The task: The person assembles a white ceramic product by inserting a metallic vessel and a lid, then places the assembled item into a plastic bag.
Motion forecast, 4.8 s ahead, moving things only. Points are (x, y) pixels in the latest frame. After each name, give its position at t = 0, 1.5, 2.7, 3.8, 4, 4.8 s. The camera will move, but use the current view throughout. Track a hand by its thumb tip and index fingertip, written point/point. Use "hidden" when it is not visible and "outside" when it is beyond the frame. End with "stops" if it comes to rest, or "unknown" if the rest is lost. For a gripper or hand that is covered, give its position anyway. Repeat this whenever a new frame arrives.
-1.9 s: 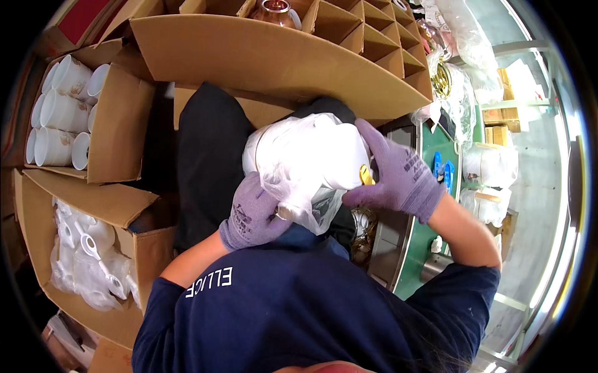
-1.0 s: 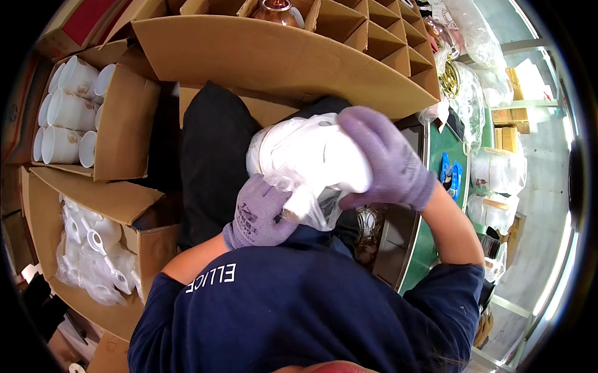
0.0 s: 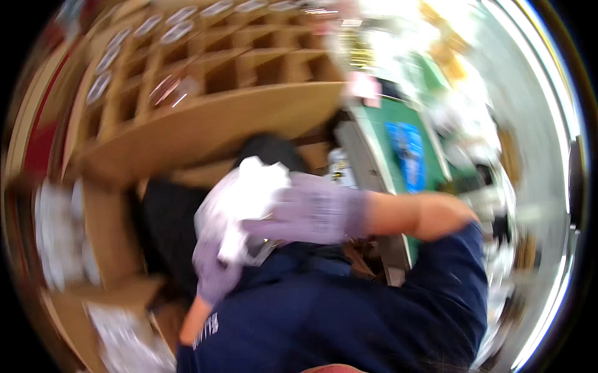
shiny metallic flask liner: (173, 92) (170, 118) (167, 114) (166, 103) stops
white sealing ring: (178, 92) (178, 92) (152, 98) (158, 92) stops
pink paper slip: hidden hidden hidden (376, 61) (279, 78) (155, 92)
left hand: (235, 249)/(227, 235) (149, 105)/(143, 94) (147, 119)/(145, 94) (160, 89)/(152, 57) (239, 104)/(224, 48) (110, 138)/(104, 124)
right hand: (281, 241)/(245, 226) (451, 76)/(446, 63) (169, 102)/(159, 96) (375, 70)/(375, 58) (313, 85)/(285, 51) (158, 84)/(156, 82)

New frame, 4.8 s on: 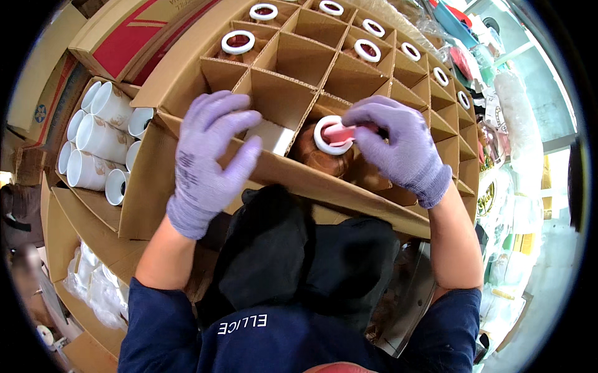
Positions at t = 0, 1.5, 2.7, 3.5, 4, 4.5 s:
white jug top with handle: hidden (61, 240) (319, 291) (322, 304) (322, 309) (315, 298)
thin gold ring: hidden hidden hidden (338, 314) (330, 314) (317, 307)
left hand: (246, 141)/(250, 117) (67, 272)/(67, 257) (249, 279)/(256, 260) (295, 317)/(316, 291) (296, 340)/(310, 308) (283, 322)/(290, 315)
right hand: (356, 133)/(350, 122) (333, 300)/(346, 264) (502, 209)/(502, 205) (351, 324)/(358, 314) (325, 343)/(347, 314) (318, 332)/(332, 322)

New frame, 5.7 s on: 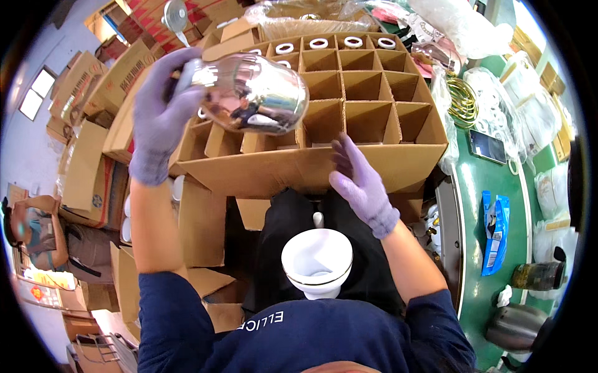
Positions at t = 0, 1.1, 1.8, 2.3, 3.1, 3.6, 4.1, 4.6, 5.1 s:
shiny metallic flask liner: (252, 93) (317, 186) (401, 271) (376, 262) (304, 245) (317, 239) stops
white sealing ring: (190, 79) (249, 178) hidden hidden hidden hidden hidden hidden hidden
white jug top with handle: (317, 261) (317, 261) (334, 276) (374, 267) (318, 284) (321, 274) stops
thin gold ring: (317, 265) (317, 265) (352, 281) (334, 282) (308, 282) (320, 273) stops
left hand: (200, 94)/(204, 58) (254, 175)/(259, 147) (309, 300)/(292, 247) (357, 304)/(352, 229) (308, 301)/(300, 282) (244, 237)/(239, 221) (216, 211)/(207, 195) (156, 211)/(151, 212) (173, 242)/(171, 241)
right hand: (334, 177)/(343, 138) (341, 233)/(370, 157) (428, 274)/(422, 242) (423, 266)/(406, 246) (312, 265)/(321, 228) (414, 242)/(416, 241) (412, 233)/(420, 223) (399, 218)/(402, 210) (398, 190)/(400, 180)

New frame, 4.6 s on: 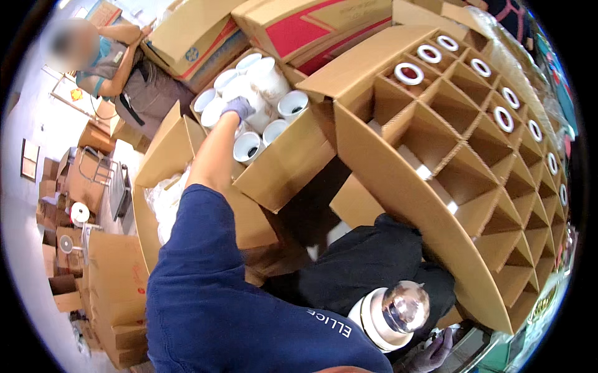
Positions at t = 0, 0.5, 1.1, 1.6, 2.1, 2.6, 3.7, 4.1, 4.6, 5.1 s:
white jug top with handle: (370, 322) (370, 322) (370, 322) (370, 322) (370, 322) (370, 322) (345, 334) (346, 336) (343, 341) (357, 329)
thin gold ring: (367, 324) (367, 324) (367, 324) (367, 324) (367, 324) (367, 324) (352, 334) (354, 337) (353, 343) (363, 335)
white jug base shell with print: (248, 147) (258, 151) (475, 272) outside (460, 327) (410, 334) (403, 331) (402, 329) (397, 335) (395, 317)
left hand: (266, 106)/(259, 103) (256, 142)/(255, 138) (380, 341)/(417, 293) (413, 360)/(482, 320) (396, 319)/(474, 262) (393, 325)/(429, 257) (384, 334)/(421, 286) (384, 333)/(421, 287) (385, 309)/(414, 286) (409, 272)/(418, 260)
right hand: (443, 338)/(450, 332) (467, 322)/(474, 312) (495, 293)/(507, 271) (437, 307)/(476, 283) (492, 306)/(496, 271) (402, 334)/(456, 297) (388, 342)/(443, 304) (390, 344)/(447, 303) (430, 340)/(451, 306) (398, 362)/(437, 319)

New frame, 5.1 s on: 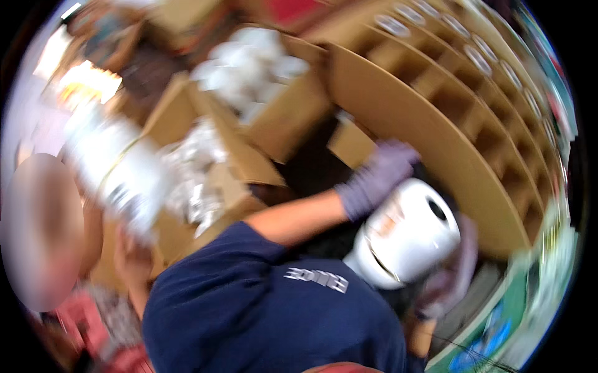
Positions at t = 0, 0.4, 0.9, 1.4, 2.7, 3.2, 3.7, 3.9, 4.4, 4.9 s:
white jug top with handle: (372, 264) (372, 266) (385, 266) (371, 274) (366, 242) (384, 260) (370, 260) stops
thin gold ring: (381, 264) (383, 261) (396, 262) (381, 269) (379, 227) (399, 250) (384, 247) stops
white jug base shell with print: (413, 228) (421, 237) (432, 243) (411, 242) (391, 192) (419, 212) (410, 223) stops
clear plastic bag: hidden hidden hidden hidden hidden hidden (186, 181) (188, 184) (203, 216) (244, 154)
left hand: (415, 184)/(421, 173) (425, 212)/(441, 190) (440, 220)/(450, 198) (410, 239)/(432, 202) (335, 239)/(349, 225) (382, 238)/(402, 223) (199, 192)/(193, 183) (215, 195)/(205, 185) (195, 199)/(193, 196) (261, 122)/(285, 86)
right hand: (433, 265)/(457, 215) (450, 255)/(467, 214) (482, 243)/(473, 203) (454, 226)/(444, 206) (459, 274)/(467, 268) (467, 252)/(471, 241) (465, 271)/(468, 262) (477, 264)/(483, 254) (499, 254)/(503, 243) (454, 236)/(490, 192)

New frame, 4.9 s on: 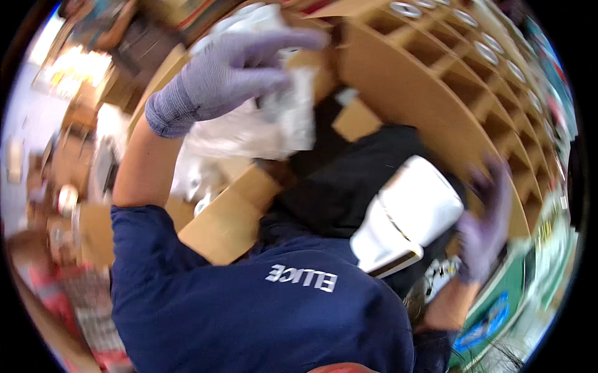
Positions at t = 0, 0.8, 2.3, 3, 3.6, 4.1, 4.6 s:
white jug top with handle: (381, 241) (381, 241) (391, 243) (408, 243) (405, 197) (414, 196) (432, 195)
thin gold ring: (394, 227) (394, 227) hidden (438, 194) hidden hidden hidden
white jug base shell with print: (422, 199) (422, 199) (437, 196) (439, 175) hidden hidden hidden
clear plastic bag: (257, 121) (515, 101) (441, 188) (422, 207) (395, 189) (405, 188) (424, 195)
left hand: (279, 86)/(302, 52) (483, 142)/(498, 87) (384, 226)/(397, 221) (406, 223)/(419, 210) (384, 214)/(395, 184) (383, 213)/(396, 161) (437, 197)/(428, 184)
right hand: (471, 208)/(500, 168) (511, 150)/(520, 134) (415, 243)/(428, 239) (435, 268)/(440, 270) (429, 265)/(430, 265) (434, 262)/(432, 267) (434, 259)/(432, 265)

